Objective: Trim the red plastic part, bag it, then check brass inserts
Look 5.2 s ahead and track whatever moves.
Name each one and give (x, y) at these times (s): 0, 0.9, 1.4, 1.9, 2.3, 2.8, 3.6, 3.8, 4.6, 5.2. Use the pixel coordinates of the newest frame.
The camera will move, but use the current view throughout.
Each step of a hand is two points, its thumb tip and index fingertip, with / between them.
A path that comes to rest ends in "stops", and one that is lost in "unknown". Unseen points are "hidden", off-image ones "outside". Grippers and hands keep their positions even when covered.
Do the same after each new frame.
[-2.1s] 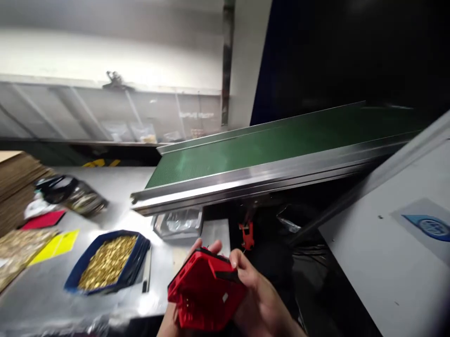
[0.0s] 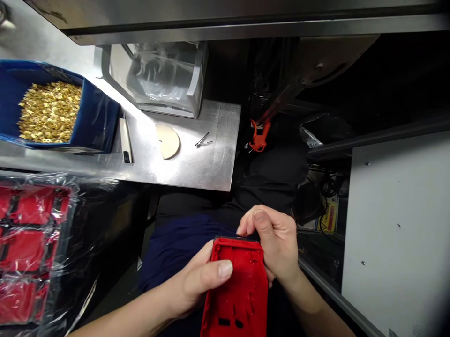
red plastic housing with black trim: (236, 290) (234, 283) (235, 282) (230, 273) (209, 279) (204, 270) (213, 257) (216, 259) (216, 263) (216, 269)
small metal nail clipper: (203, 141) (203, 141) (203, 141) (203, 141) (203, 141) (211, 159) (214, 229) (214, 229) (214, 231) (212, 233)
left hand: (236, 268)/(272, 277) (232, 264)/(265, 273) (231, 263)/(263, 270) (223, 248)/(255, 249) (179, 271)/(229, 236) (187, 265)/(225, 232) (230, 252)/(235, 245) (233, 252)/(234, 246) (228, 249)/(234, 254) (229, 259)/(232, 259)
right hand: (253, 212)/(249, 240) (252, 213)/(242, 234) (254, 208)/(245, 235) (270, 197)/(260, 220) (211, 150)/(205, 139) (210, 166)/(213, 164) (224, 236)/(216, 231) (224, 235)/(215, 234) (230, 240)/(219, 227) (236, 239)/(217, 231)

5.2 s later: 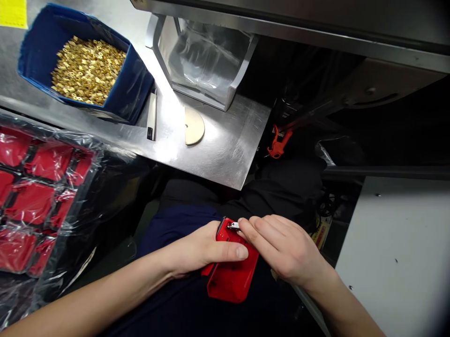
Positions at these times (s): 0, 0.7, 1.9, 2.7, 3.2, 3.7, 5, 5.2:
red plastic housing with black trim: (232, 262) (232, 259) (243, 231) (243, 234) (239, 232) (249, 225) (254, 218) (214, 239)
small metal nail clipper: (235, 227) (225, 142) stops
left hand: (251, 256)/(245, 256) (247, 268)/(250, 235) (239, 191)/(251, 196) (238, 195)/(259, 212) (239, 193)/(258, 212) (257, 258)/(262, 197) (227, 242)/(235, 189) (164, 195)/(214, 184)
right hand: (251, 238)/(237, 226) (221, 148)/(227, 142) (248, 247)/(242, 250) (245, 236)/(234, 235) (242, 230)/(235, 239) (268, 211)/(259, 216) (280, 206)/(264, 205) (238, 211)/(222, 215)

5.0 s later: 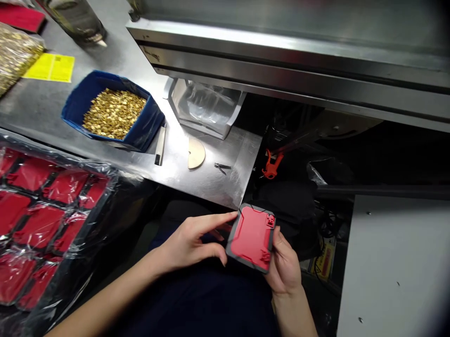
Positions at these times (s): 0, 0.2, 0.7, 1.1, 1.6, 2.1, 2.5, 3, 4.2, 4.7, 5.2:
red plastic housing with black trim: (251, 238) (214, 259) (163, 293) (177, 254) (195, 244) (193, 242) (194, 241) stops
beige half-round pad: (196, 154) (196, 154) (192, 150) (207, 177) (207, 253) (209, 240) (200, 251) (210, 243) (203, 235) (211, 246) (211, 251)
left hand: (226, 261)/(233, 210) (173, 217)/(214, 206) (136, 274)/(177, 233) (171, 226)/(192, 215) (195, 212)/(209, 216) (195, 213)/(210, 216) (196, 212)/(209, 217) (199, 210)/(207, 218) (200, 210)/(208, 219) stops
right hand: (274, 225)/(260, 225) (235, 231)/(221, 235) (187, 158)/(202, 151) (203, 186)/(204, 177) (211, 257)/(215, 256) (209, 253)/(215, 251) (208, 254)/(213, 251) (210, 249)/(215, 246) (206, 245)/(212, 243) (217, 250)/(221, 248) (215, 252)/(218, 248)

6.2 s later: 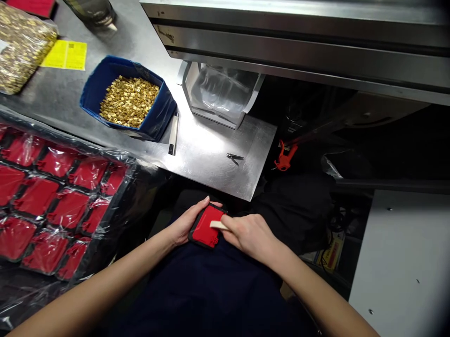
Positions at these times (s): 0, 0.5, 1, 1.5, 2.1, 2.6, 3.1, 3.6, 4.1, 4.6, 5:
red plastic housing with black trim: (208, 227) (208, 227) (198, 215) (205, 219) (209, 222) (210, 223) (220, 232) (222, 231) (199, 222) (209, 220) (229, 204)
beige half-round pad: (219, 225) (211, 231) (205, 160) (204, 149) stops
orange air blow gun: (285, 156) (285, 156) (285, 156) (283, 159) (266, 230) (254, 251) (274, 235) (280, 229) (286, 173) (280, 155) (289, 152)
left hand: (211, 198)/(222, 206) (209, 198)/(220, 205) (198, 191)/(213, 196) (200, 192)/(216, 195) (204, 207)/(212, 198) (210, 215)/(213, 198) (225, 260)/(224, 199) (220, 256)/(234, 202) (191, 208)/(211, 192) (200, 200)/(215, 194) (222, 183)/(235, 180)
right hand: (222, 234)/(227, 233) (218, 234)/(224, 233) (201, 162)/(211, 159) (292, 158)/(281, 151) (277, 224)/(276, 219) (265, 261)/(279, 265) (285, 251)/(306, 254) (280, 249)/(307, 249) (289, 171)/(278, 163) (288, 157)/(282, 145) (241, 214)/(228, 230)

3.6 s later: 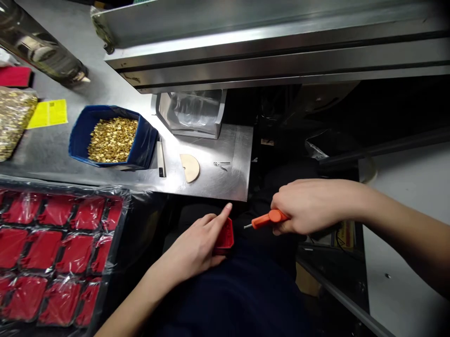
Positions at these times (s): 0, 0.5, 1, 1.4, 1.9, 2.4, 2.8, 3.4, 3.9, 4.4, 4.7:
red plastic housing with black trim: (224, 236) (200, 233) (211, 229) (226, 209) (231, 186) (230, 187) (234, 183) (238, 180) stops
orange air blow gun: (271, 219) (271, 167) (263, 152) (267, 150) stops
small clear plastic bag: hidden hidden hidden hidden hidden hidden (231, 137) (268, 177) (250, 189) (244, 206) (203, 221)
left hand: (226, 259)/(227, 206) (188, 221)/(206, 202) (196, 213)/(211, 203) (212, 191)/(226, 185) (197, 119)/(197, 121) (201, 103)/(196, 108) (225, 149)/(222, 160) (263, 191)/(262, 184) (234, 187)/(237, 177) (234, 203)/(233, 205) (195, 206)/(187, 210)
right hand: (275, 237)/(298, 231) (274, 165)/(262, 159) (270, 152)/(263, 142) (236, 215)/(230, 234) (237, 198)/(236, 207) (282, 196)/(277, 201) (237, 186)/(241, 168) (266, 180)/(262, 181) (265, 190)/(272, 201) (251, 193)/(257, 201) (240, 207)/(236, 213)

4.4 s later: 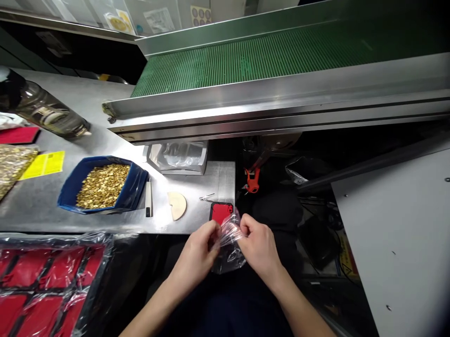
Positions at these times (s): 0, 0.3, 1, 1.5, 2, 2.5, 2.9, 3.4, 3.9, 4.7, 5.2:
red plastic housing with black trim: (221, 216) (221, 216) (224, 255) (240, 260) (238, 252) (239, 226) (228, 229) (212, 228) (207, 244) (194, 294) (206, 287)
small clear plastic bag: (229, 243) (190, 264) (210, 243) (223, 238) (233, 230) (236, 218) (225, 222) (213, 230) (207, 252) (207, 282) (208, 284)
left hand: (220, 242)/(218, 244) (182, 248)/(174, 253) (206, 231)/(204, 239) (217, 248)/(219, 249) (224, 242)/(224, 240) (225, 235)/(228, 234) (230, 235)/(225, 225) (196, 217)/(198, 221) (205, 235)/(210, 241) (195, 237)/(223, 280) (206, 242)/(226, 253)
right hand: (235, 229)/(241, 237) (226, 245)/(224, 252) (235, 266)/(234, 267) (243, 277)/(246, 271) (239, 257)/(244, 253) (243, 237)/(242, 239) (229, 238)/(227, 235) (229, 241)/(224, 242) (224, 249)/(215, 258) (241, 247)/(234, 225) (219, 250)/(221, 257)

